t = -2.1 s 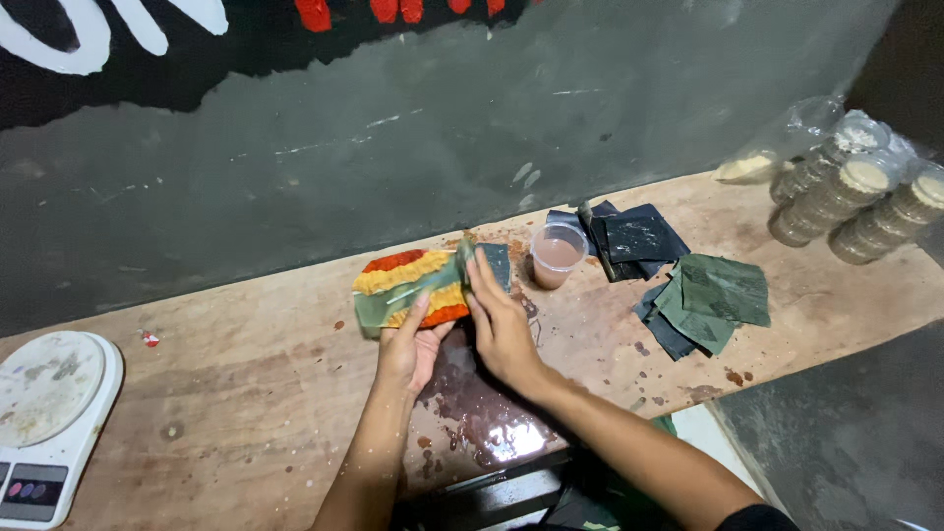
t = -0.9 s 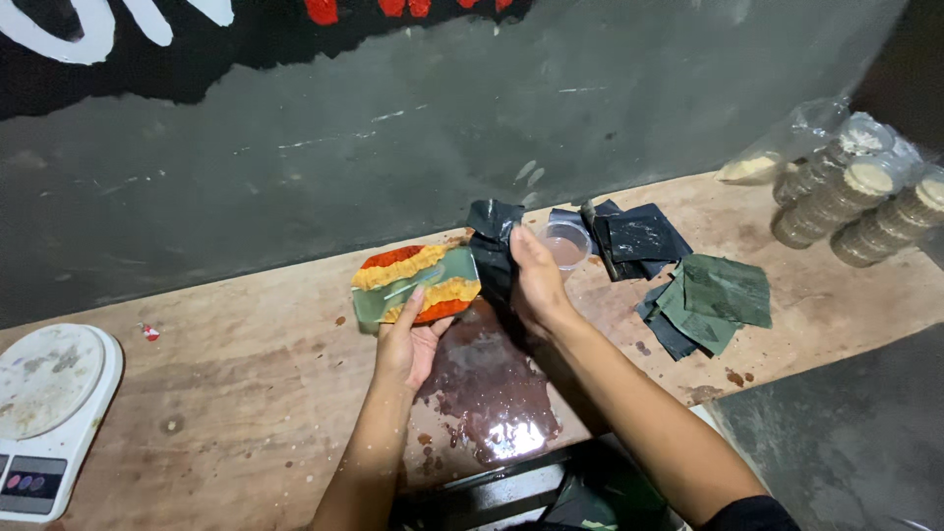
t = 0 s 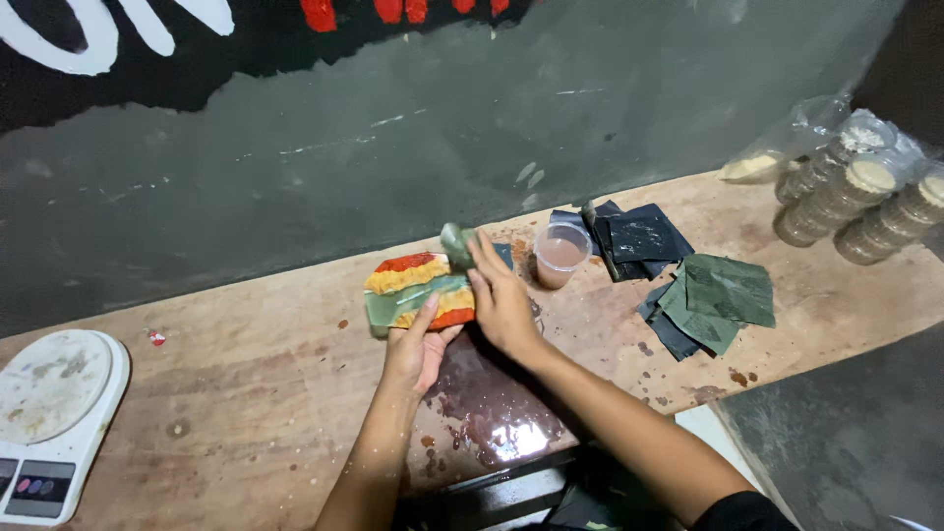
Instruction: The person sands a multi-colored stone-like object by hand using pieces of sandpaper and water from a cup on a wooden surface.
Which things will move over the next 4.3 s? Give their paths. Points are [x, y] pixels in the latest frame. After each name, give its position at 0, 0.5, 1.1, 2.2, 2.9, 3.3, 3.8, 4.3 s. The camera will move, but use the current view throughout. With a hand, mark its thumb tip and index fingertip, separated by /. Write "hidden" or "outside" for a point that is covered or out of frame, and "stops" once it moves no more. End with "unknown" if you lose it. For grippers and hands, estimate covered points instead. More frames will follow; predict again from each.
green, yellow and red stone slab: [422, 294] [418, 291] [424, 294] [412, 288] [429, 283] [431, 310] [430, 309] [436, 314]
folded green and black sandpaper piece: [460, 249] [453, 269] [463, 264] [454, 269] [485, 272] [477, 256] [447, 265] [451, 255]
left hand: [434, 292]/[429, 278] [432, 294]/[425, 279] [437, 292]/[429, 277] [425, 288]/[417, 274] [393, 306]/[424, 264] [399, 302]/[428, 286] [432, 294]/[430, 278] [437, 302]/[436, 284]
right hand: [472, 276]/[464, 238] [466, 291]/[461, 251] [471, 280]/[469, 239] [465, 282]/[459, 242] [468, 275]/[466, 267] [461, 275]/[464, 264] [470, 290]/[454, 251] [467, 282]/[455, 245]

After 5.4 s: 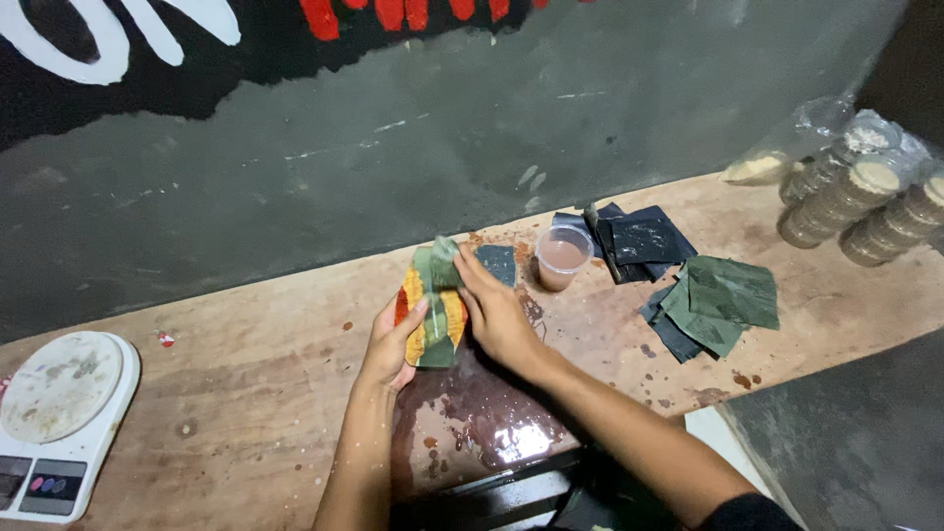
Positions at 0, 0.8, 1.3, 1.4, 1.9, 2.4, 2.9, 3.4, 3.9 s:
folded green and black sandpaper piece: [447, 263] [454, 276] [459, 279] [456, 273] [456, 275] [448, 302] [447, 267] [447, 271] [457, 257]
right hand: [459, 292]/[450, 254] [467, 304]/[460, 266] [471, 306]/[464, 265] [468, 292]/[461, 253] [470, 303]/[466, 264] [465, 329]/[455, 294] [458, 294]/[451, 257] [458, 298]/[453, 258] [463, 276]/[458, 238]

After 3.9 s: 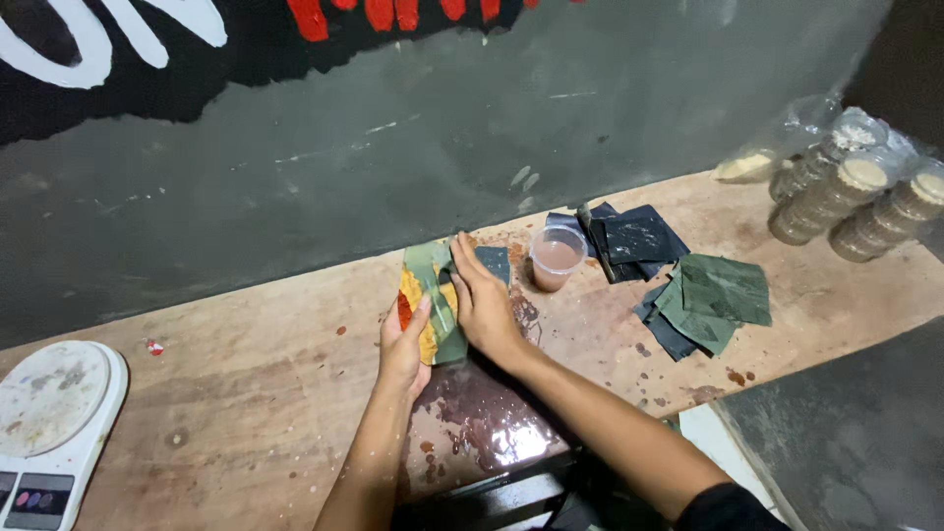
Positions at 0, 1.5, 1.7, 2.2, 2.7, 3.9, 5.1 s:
green, yellow and red stone slab: [434, 304] [430, 300] [433, 304] [426, 300] [422, 299] [412, 293] [421, 294]
folded green and black sandpaper piece: [450, 260] [447, 292] [445, 261] [443, 296] [472, 253] [432, 299] [467, 264]
left hand: [430, 297]/[422, 281] [427, 294]/[418, 277] [433, 298]/[424, 280] [423, 293]/[414, 278] [414, 294]/[407, 279] [413, 294]/[401, 277] [418, 293]/[408, 277]
right hand: [456, 279]/[450, 241] [462, 320]/[453, 282] [458, 277]/[450, 241] [457, 312]/[449, 274] [485, 235]/[472, 227] [449, 318]/[433, 301] [472, 257]/[464, 221]

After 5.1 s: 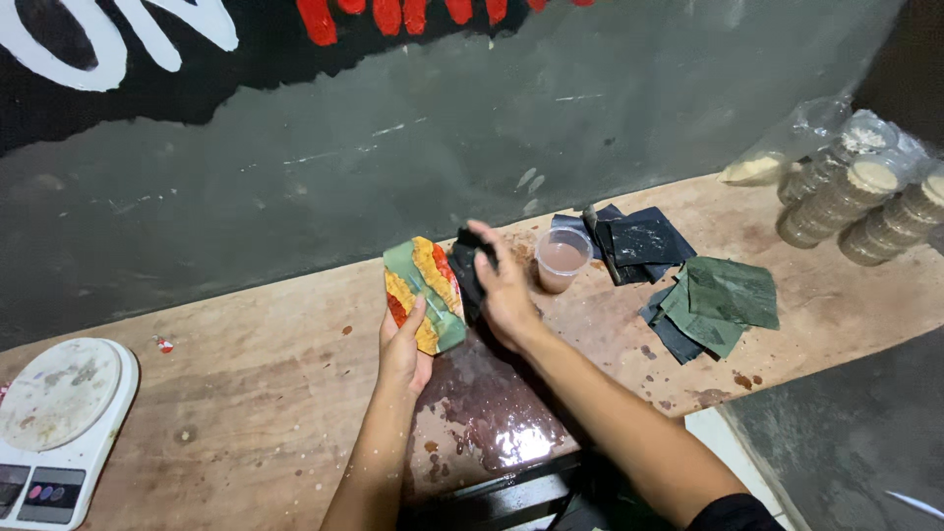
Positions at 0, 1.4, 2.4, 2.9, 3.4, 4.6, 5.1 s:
folded green and black sandpaper piece: [470, 265] [439, 272] [440, 275] [442, 281] [447, 280] [439, 285] [439, 288]
left hand: [422, 295]/[412, 278] [420, 294]/[410, 276] [419, 296]/[405, 276] [420, 295]/[407, 277] [423, 294]/[412, 277] [413, 294]/[398, 276] [410, 292]/[393, 276]
right hand: [476, 258]/[468, 223] [444, 295]/[435, 254] [447, 298]/[439, 261] [450, 306]/[441, 268] [453, 307]/[445, 266] [445, 317]/[436, 276] [440, 320]/[430, 278]

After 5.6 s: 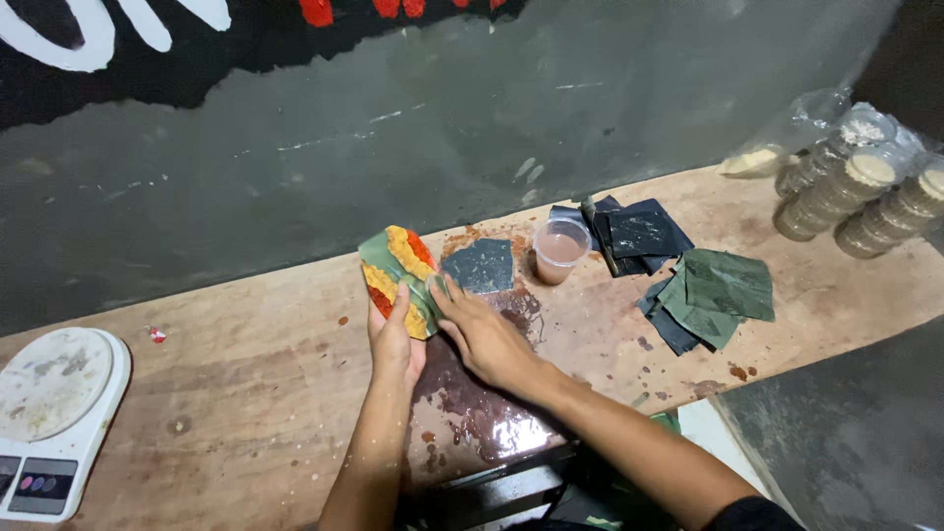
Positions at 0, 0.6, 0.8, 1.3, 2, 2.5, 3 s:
folded green and black sandpaper piece: [434, 295] [437, 302] [441, 294] [447, 293] [445, 288] [448, 268] [443, 286]
right hand: [439, 324]/[425, 284] [445, 329]/[430, 287] [446, 315]/[435, 275] [453, 316]/[445, 275] [446, 305]/[435, 263] [460, 287]/[448, 259] [445, 316]/[430, 280]

